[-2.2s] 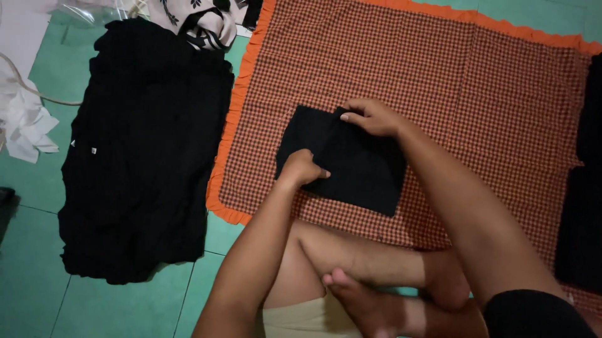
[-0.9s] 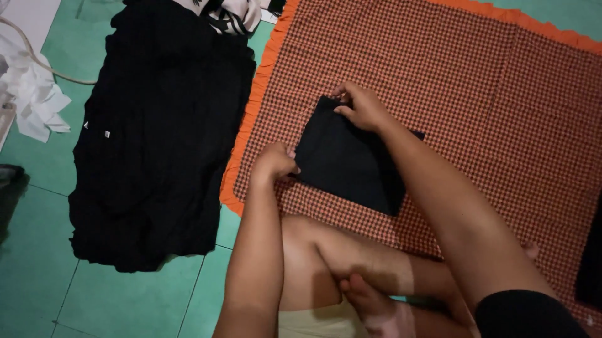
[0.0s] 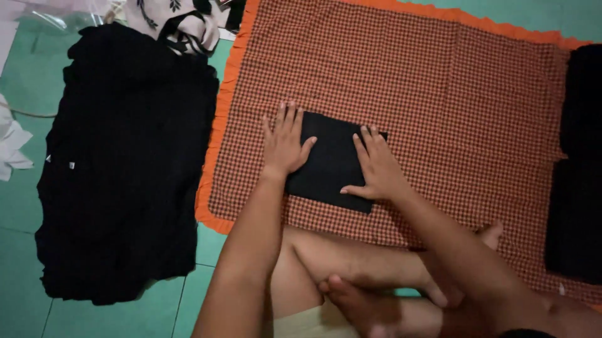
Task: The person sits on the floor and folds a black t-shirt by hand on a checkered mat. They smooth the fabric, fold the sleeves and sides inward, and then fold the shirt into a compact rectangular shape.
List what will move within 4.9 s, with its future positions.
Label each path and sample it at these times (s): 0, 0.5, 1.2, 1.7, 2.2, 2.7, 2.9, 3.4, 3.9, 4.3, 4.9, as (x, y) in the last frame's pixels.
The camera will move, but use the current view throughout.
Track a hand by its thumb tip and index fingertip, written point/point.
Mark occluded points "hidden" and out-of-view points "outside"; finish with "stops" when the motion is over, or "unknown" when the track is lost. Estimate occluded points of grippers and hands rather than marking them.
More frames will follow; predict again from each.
left hand: (314, 136)/(301, 110) (321, 137)/(310, 108) (323, 163)/(303, 122) (323, 199)/(316, 134) (325, 151)/(314, 119) (325, 164)/(311, 121) (309, 190)/(302, 131) (328, 172)/(316, 124) (306, 169)/(302, 132) (290, 187)/(295, 156) (305, 142)/(310, 117)
right hand: (340, 193)/(354, 137) (334, 197)/(353, 135) (329, 211)/(346, 142) (343, 207)/(364, 140) (330, 210)/(347, 137) (330, 203)/(349, 141) (335, 202)/(357, 140) (353, 181)/(373, 133) (357, 208)/(357, 171) (366, 223)/(355, 199) (304, 198)/(288, 184)

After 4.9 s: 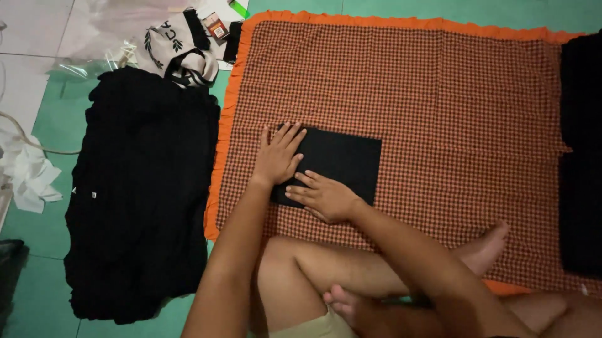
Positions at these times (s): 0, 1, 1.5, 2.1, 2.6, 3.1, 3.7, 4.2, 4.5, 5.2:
folded black t-shirt: (328, 167) (328, 167) (328, 167) (324, 167) (323, 168) (324, 165) (324, 163) (324, 160) (324, 159) (366, 133)
left hand: (302, 155)/(305, 131) (289, 187)/(277, 161) (272, 202)/(268, 197) (283, 199)/(280, 193) (286, 204)/(278, 187) (303, 209)/(277, 188) (292, 202)/(277, 185) (294, 199)/(279, 185) (278, 186)/(274, 184) (296, 120)/(297, 112)
right hand: (304, 208)/(288, 195) (290, 148)/(282, 125) (330, 146)/(329, 132) (365, 220)/(362, 201) (373, 211)/(367, 198) (362, 202)/(361, 196) (359, 201)/(354, 188) (353, 192)/(352, 186) (354, 192)/(356, 188) (441, 125)/(442, 117)

